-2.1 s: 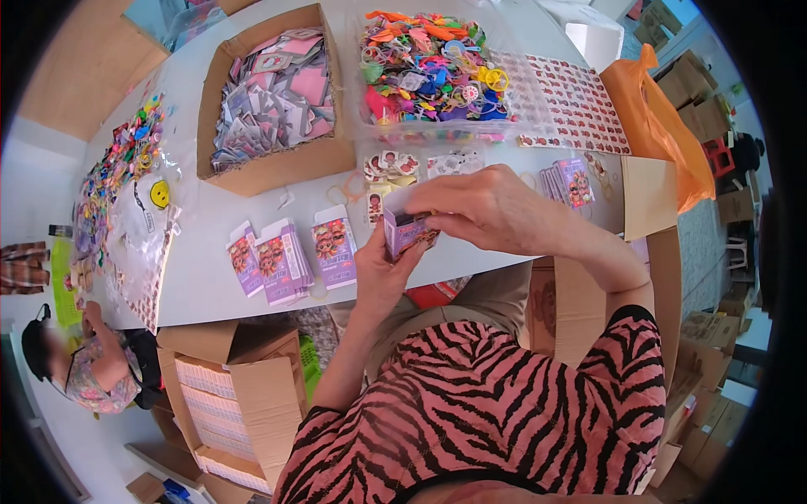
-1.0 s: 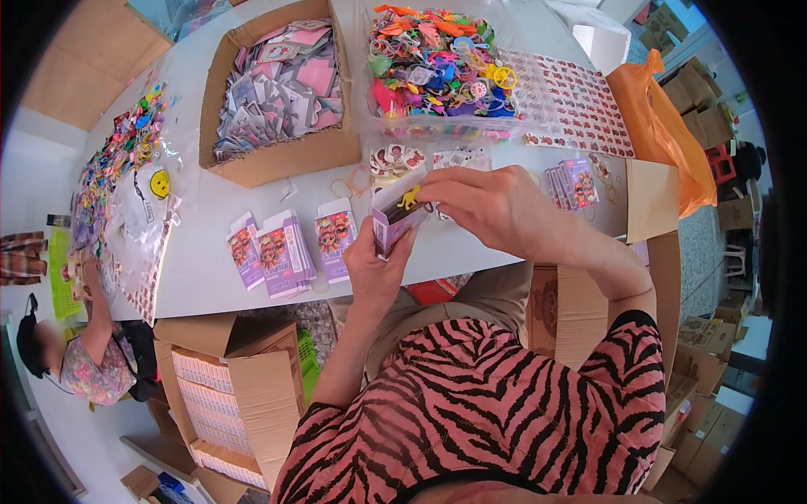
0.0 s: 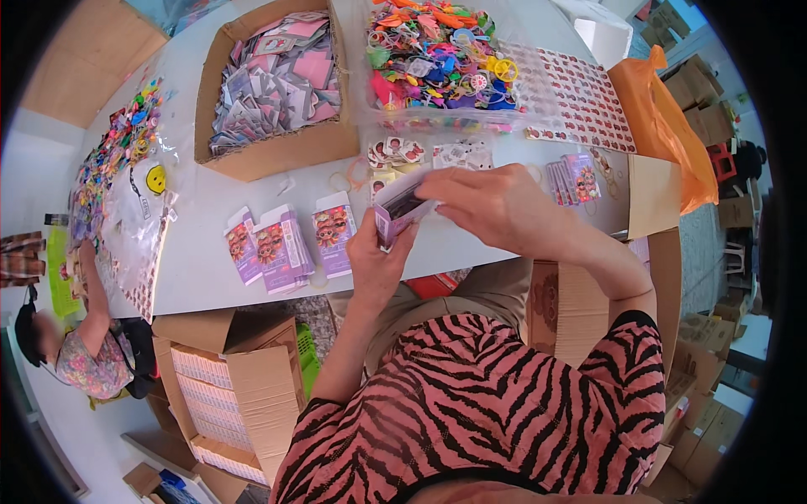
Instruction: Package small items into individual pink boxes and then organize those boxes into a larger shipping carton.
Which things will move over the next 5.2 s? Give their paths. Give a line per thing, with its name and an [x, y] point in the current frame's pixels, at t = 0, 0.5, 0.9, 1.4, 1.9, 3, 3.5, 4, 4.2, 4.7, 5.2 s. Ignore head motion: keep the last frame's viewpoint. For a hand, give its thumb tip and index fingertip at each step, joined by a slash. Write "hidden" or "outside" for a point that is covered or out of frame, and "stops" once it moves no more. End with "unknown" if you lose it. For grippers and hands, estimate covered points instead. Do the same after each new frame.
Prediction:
pink-purple printed box: [403, 212] [412, 214] [366, 218] [383, 251] [374, 249] [398, 233] [414, 233] [396, 245] [378, 258] [370, 255] [391, 244]
small white label: hidden hidden hidden hidden [457, 172] [466, 153] hidden hidden hidden hidden hidden
left hand: [410, 226]/[396, 202] [424, 241]/[409, 206] [391, 240]/[388, 222] [395, 265]/[383, 239] [388, 264]/[372, 237] [405, 253]/[394, 226] [417, 252]/[409, 227] [401, 263]/[391, 237] [383, 275]/[372, 251] [378, 273]/[366, 250] [395, 264]/[384, 238]
right hand: [448, 213]/[426, 192] [448, 220]/[442, 174] [475, 179]/[469, 160] [453, 195]/[446, 183] [461, 176]/[461, 173] [481, 167]/[465, 152] [445, 219]/[426, 211] [433, 173]/[424, 161] [409, 181]/[402, 167] [385, 186]/[395, 180] [415, 192]/[406, 182]

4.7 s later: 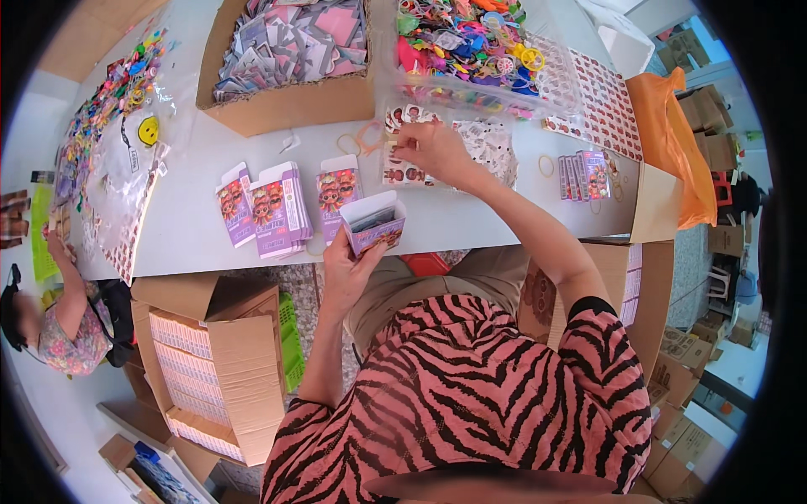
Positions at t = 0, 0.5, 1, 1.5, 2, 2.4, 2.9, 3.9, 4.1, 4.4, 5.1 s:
pink-purple printed box: [375, 224] [398, 215] [415, 217] [421, 207] [446, 234] [445, 233] [452, 240] [433, 223] [436, 219] [429, 237] [456, 230]
cartoon doll sticker: [395, 147] [421, 149] [410, 206] [409, 207] [433, 225] hidden hidden hidden hidden hidden hidden
left hand: [381, 244]/[371, 219] [400, 237]/[391, 209] [423, 236]/[416, 207] [428, 231]/[416, 198] [438, 249]/[409, 215] [437, 249]/[428, 225] [435, 256]/[421, 217] [415, 223]/[399, 180] [432, 234]/[433, 202] [431, 252]/[430, 219] [460, 247]/[458, 216]
right hand: [396, 155]/[406, 150] [437, 163]/[428, 151] [440, 207]/[429, 186] [448, 227]/[447, 181] [466, 242]/[466, 212] [466, 245]/[465, 215] [471, 247]/[454, 210] [454, 219]/[439, 195] [454, 212]/[440, 191] [446, 226]/[429, 210] [481, 214]/[470, 204]

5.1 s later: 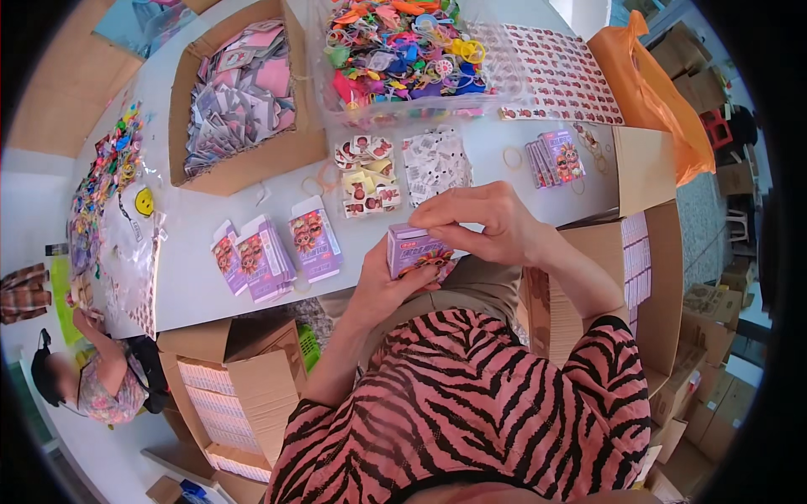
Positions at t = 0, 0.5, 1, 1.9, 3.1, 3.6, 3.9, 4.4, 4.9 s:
pink-purple printed box: [419, 251] [420, 249] [422, 257] [415, 254] [437, 309] [439, 283] [573, 154] stops
left hand: [430, 265]/[426, 234] [432, 263]/[425, 234] [433, 272]/[428, 243] [425, 267]/[423, 237] [416, 305]/[416, 294] [416, 290]/[417, 276] [354, 258]/[352, 241] [271, 258]/[242, 244] [282, 251]/[229, 244]
right hand: [435, 232]/[421, 225] [443, 227]/[426, 216] [449, 240]/[428, 227] [442, 236]/[416, 225] [447, 302]/[436, 291] [448, 284]/[442, 252] [577, 137]/[572, 114] [594, 138]/[597, 113] [462, 206]/[446, 198]

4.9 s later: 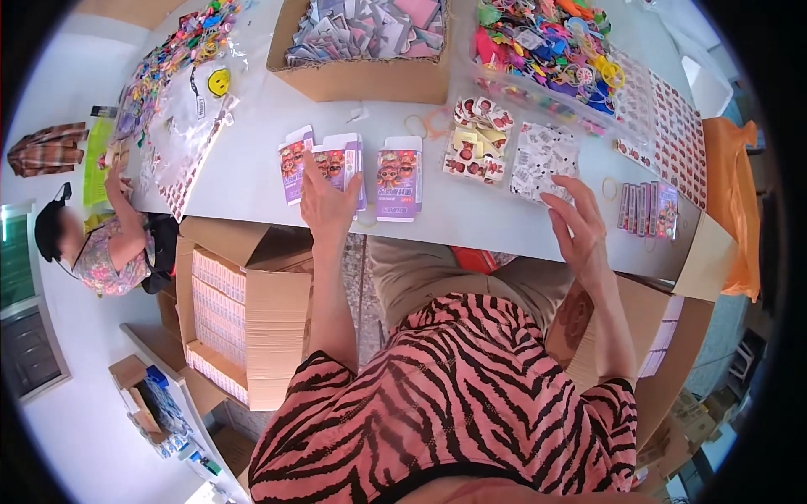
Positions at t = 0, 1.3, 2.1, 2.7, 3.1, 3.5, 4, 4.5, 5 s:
pink-purple printed box: [332, 174] [473, 220] [498, 224] [499, 216] [497, 232] [491, 246] [494, 247] [489, 251] [480, 248]
left hand: [357, 179]/[303, 152] [499, 247]/[495, 207] [490, 235]/[467, 179] [496, 228]/[478, 178] [504, 261]/[514, 218] [500, 265]/[507, 225] [500, 266]/[507, 232] [500, 266]/[504, 233] [489, 261]/[494, 230]
right hand: [557, 212]/[548, 198] [530, 209]/[527, 175] [521, 218]/[520, 199] [518, 224]/[525, 213] [523, 238]/[540, 170] [511, 246]/[493, 213] [517, 232]/[499, 207] [518, 234]/[505, 221] [518, 242]/[498, 212]

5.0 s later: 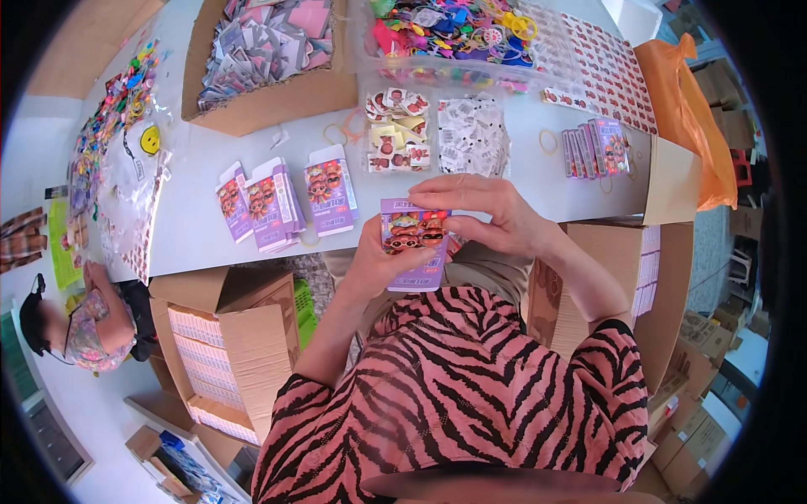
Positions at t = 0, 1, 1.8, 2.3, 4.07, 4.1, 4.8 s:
pink-purple printed box: [414, 242] [374, 226] [386, 203] [360, 198] [399, 200] [401, 200] [405, 206]
left hand: [430, 251]/[428, 218] [394, 245]/[388, 216] [394, 224]/[387, 199] [379, 218]/[371, 196] [405, 223]/[396, 196] [409, 223]/[400, 196] [411, 228]/[402, 201]
right hand: [449, 226]/[419, 201] [433, 180]/[420, 178] [415, 158]/[414, 148] [479, 119]/[469, 107] [476, 105]/[477, 106] [476, 106]/[476, 107] [470, 118]/[469, 117]

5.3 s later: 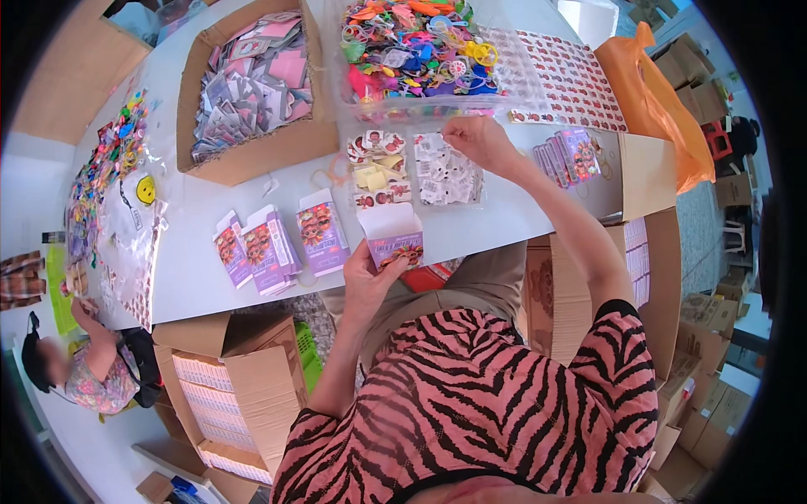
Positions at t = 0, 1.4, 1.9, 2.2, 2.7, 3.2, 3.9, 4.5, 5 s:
pink-purple printed box: [393, 239] [411, 221] [412, 223] [409, 226] [404, 224] [330, 226] [302, 253] [317, 274] [344, 237]
small white label: [445, 137] [427, 196] [428, 203] hidden hidden hidden hidden hidden hidden
pink card packet: hidden hidden hidden hidden hidden hidden [294, 67] [282, 47] [306, 232]
left hand: [402, 260]/[391, 235] [419, 241]/[411, 214] [420, 241]/[411, 215] [417, 244]/[407, 216] [409, 246]/[402, 218] [346, 243]/[329, 223] [317, 264]/[298, 243] [317, 281]/[296, 261] [350, 254]/[326, 237]
right hand: [450, 140]/[451, 140] [436, 203]/[438, 195] [440, 206]/[434, 198] [436, 208]/[418, 185] [423, 236]/[406, 204] [323, 110]/[310, 87] [298, 65]/[302, 61] [283, 42]/[291, 31] [345, 192]/[311, 190]

